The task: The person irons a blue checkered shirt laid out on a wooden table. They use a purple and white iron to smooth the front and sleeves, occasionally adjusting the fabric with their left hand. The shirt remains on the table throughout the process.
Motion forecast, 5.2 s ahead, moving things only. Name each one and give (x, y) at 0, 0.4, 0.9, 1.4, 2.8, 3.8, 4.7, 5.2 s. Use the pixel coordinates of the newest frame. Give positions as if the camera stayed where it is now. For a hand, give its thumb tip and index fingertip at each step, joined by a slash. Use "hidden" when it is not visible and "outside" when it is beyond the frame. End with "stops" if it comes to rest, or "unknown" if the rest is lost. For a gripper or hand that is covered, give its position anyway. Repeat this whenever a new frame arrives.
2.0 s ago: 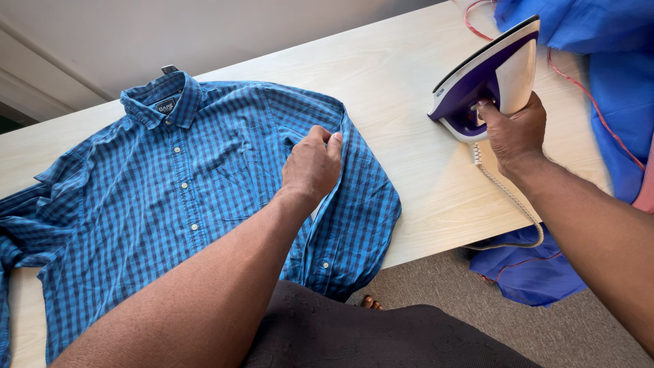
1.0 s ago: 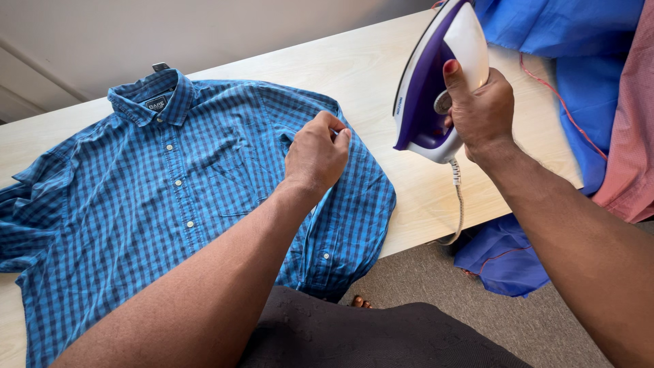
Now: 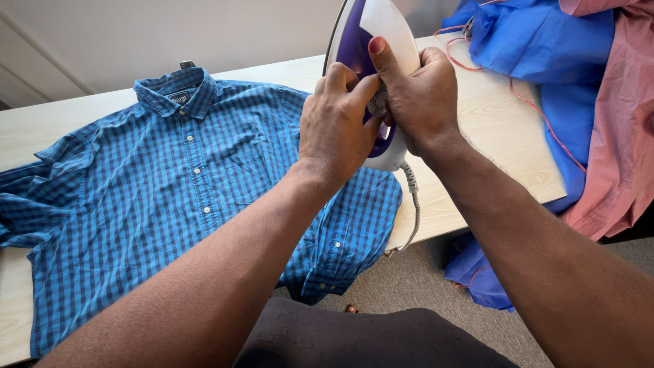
purple and white iron: (372, 80) (355, 76) (349, 79) (346, 79) (263, 117) (153, 186) (26, 126) (31, 120)
blue checkered shirt: (194, 180) (194, 180) (194, 180) (194, 180) (194, 180) (194, 180) (122, 230) (143, 228)
left hand: (382, 120)/(378, 81) (367, 115)/(362, 79) (362, 118)/(361, 82) (358, 118)/(356, 87) (169, 210)/(162, 210) (135, 294)/(122, 290) outside outside
right hand: (378, 49)/(395, 66) (357, 42)/(375, 61) (351, 44)/(367, 67) (348, 45)/(364, 66) (257, 122)/(294, 114) (136, 188)/(187, 162) outside/(66, 115) (6, 118)/(66, 106)

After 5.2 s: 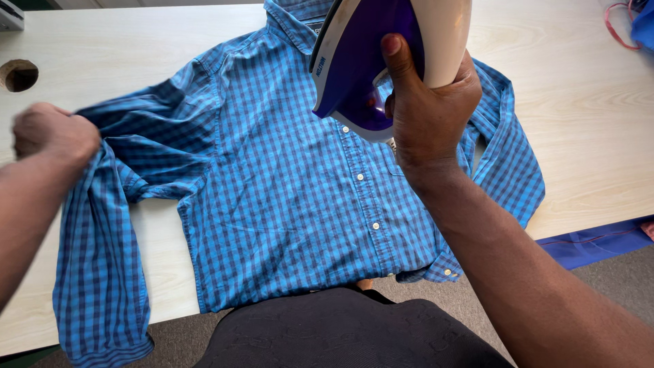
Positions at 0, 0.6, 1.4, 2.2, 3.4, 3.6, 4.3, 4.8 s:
purple and white iron: (382, 53) (372, 49) (327, 74) (313, 99) (283, 125) (283, 126) (290, 135) (291, 137)
left hand: (82, 126)/(73, 123) (135, 124)/(111, 100) (234, 150)/(198, 117) (239, 173)/(172, 146) (232, 150)/(190, 111) (231, 150)/(189, 112) (231, 144)/(192, 110) (221, 130)/(195, 99)
right hand: (393, 50)/(408, 41) (382, 42)/(395, 35) (321, 62)/(339, 62) (300, 90)/(328, 78) (270, 111)/(279, 84) (264, 106)/(274, 76) (276, 116)/(275, 76) (286, 123)/(280, 82)

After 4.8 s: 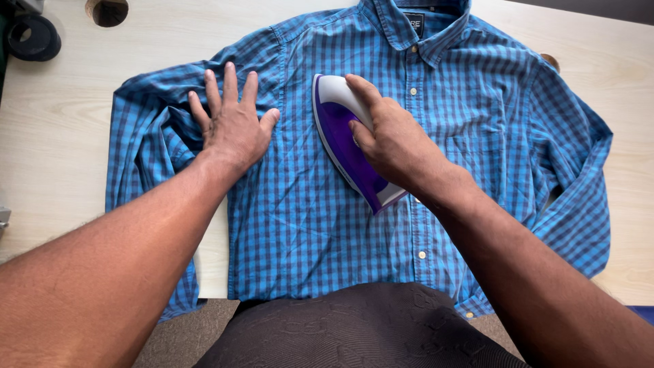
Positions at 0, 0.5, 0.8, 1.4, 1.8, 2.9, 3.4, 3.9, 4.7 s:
purple and white iron: (354, 140) (346, 120) (341, 112) (340, 103) (352, 149) (368, 192) (372, 203) (369, 202) (369, 210)
left hand: (275, 114)/(253, 75) (275, 104)/(251, 65) (275, 104)/(252, 64) (272, 100)/(249, 61) (276, 105)/(250, 63) (286, 190)/(269, 147) (287, 191)/(269, 150) (286, 187)/(269, 146) (284, 185)/(268, 145)
right hand: (353, 125)/(354, 78) (345, 105)/(349, 54) (341, 96)/(345, 44) (336, 79)/(338, 26) (349, 130)/(354, 80) (361, 163)/(369, 117) (367, 178)/(377, 132) (370, 185)/(377, 138) (373, 197)/(377, 150)

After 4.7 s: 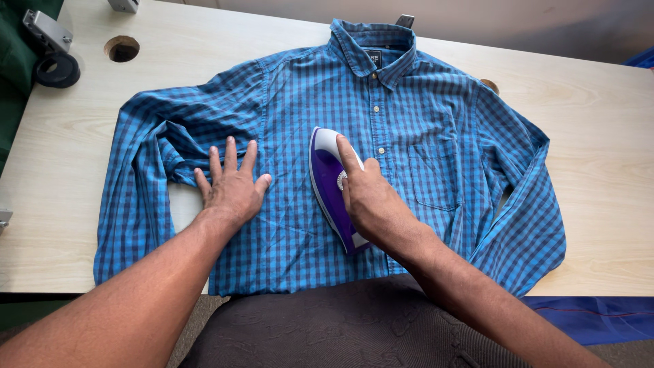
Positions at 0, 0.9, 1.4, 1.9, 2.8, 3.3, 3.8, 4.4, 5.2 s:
purple and white iron: (341, 189) (326, 186) (340, 158) (336, 169) (330, 149) (317, 107) (314, 94) (311, 71) (319, 74)
left hand: (268, 178)/(254, 143) (271, 181)/(256, 145) (274, 179)/(258, 143) (274, 179)/(259, 143) (274, 179)/(259, 143) (269, 165)/(252, 129) (262, 140)/(232, 98) stops
right hand: (344, 176)/(347, 138) (329, 174)/(330, 132) (343, 140)/(348, 103) (339, 155)/(343, 117) (341, 167)/(347, 115) (325, 116)/(328, 63) (318, 92)/(321, 43) (317, 68)/(314, 17) (328, 73)/(328, 22)

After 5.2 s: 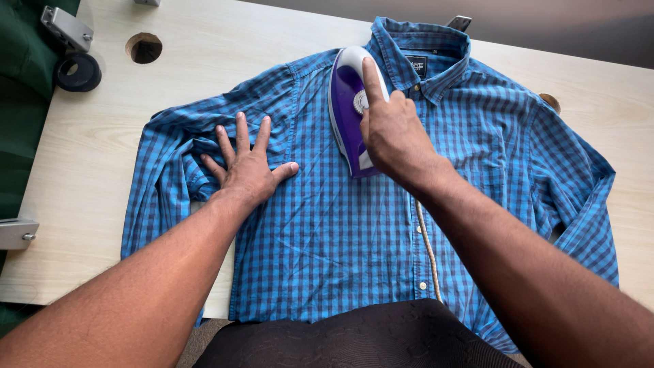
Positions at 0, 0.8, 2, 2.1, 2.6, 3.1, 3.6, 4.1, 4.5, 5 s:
purple and white iron: (360, 110) (351, 110) (343, 114) (343, 110) (342, 102) (337, 108) (334, 114) (329, 103) (327, 111) (325, 116)
left hand: (298, 170)/(266, 120) (299, 170)/(267, 121) (300, 168)/(268, 118) (299, 167)/(267, 118) (299, 165)/(267, 114) (287, 149)/(261, 110) (282, 145)/(254, 110) stops
right hand: (369, 110)/(374, 58) (361, 104)/(362, 51) (354, 110)/(352, 57) (354, 104)/(353, 51) (353, 95)/(350, 42) (351, 101)/(347, 49) (346, 108)/(340, 53) (339, 98)/(334, 43) (338, 103)/(331, 48) (338, 110)/(331, 57)

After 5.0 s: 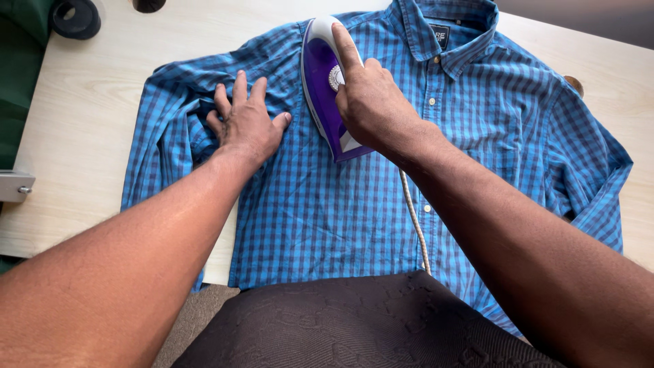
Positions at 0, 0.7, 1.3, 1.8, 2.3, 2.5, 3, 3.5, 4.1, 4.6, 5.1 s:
purple and white iron: (334, 87) (332, 78) (350, 93) (371, 96) (380, 77) (381, 73) (380, 85) (377, 71) (374, 80) (368, 91) (368, 78)
left hand: (287, 120)/(261, 80) (290, 118)/(262, 81) (289, 113)/(260, 75) (292, 112)/(267, 72) (296, 104)/(272, 67) stops
right hand: (348, 81)/(343, 23) (337, 61)/(339, 9) (350, 69)/(371, 29) (369, 61)/(387, 31) (380, 42)/outside (380, 38)/outside (379, 50)/(389, 10) (378, 35)/outside (374, 45)/(381, 3) (366, 60)/(375, 18) (367, 43)/outside

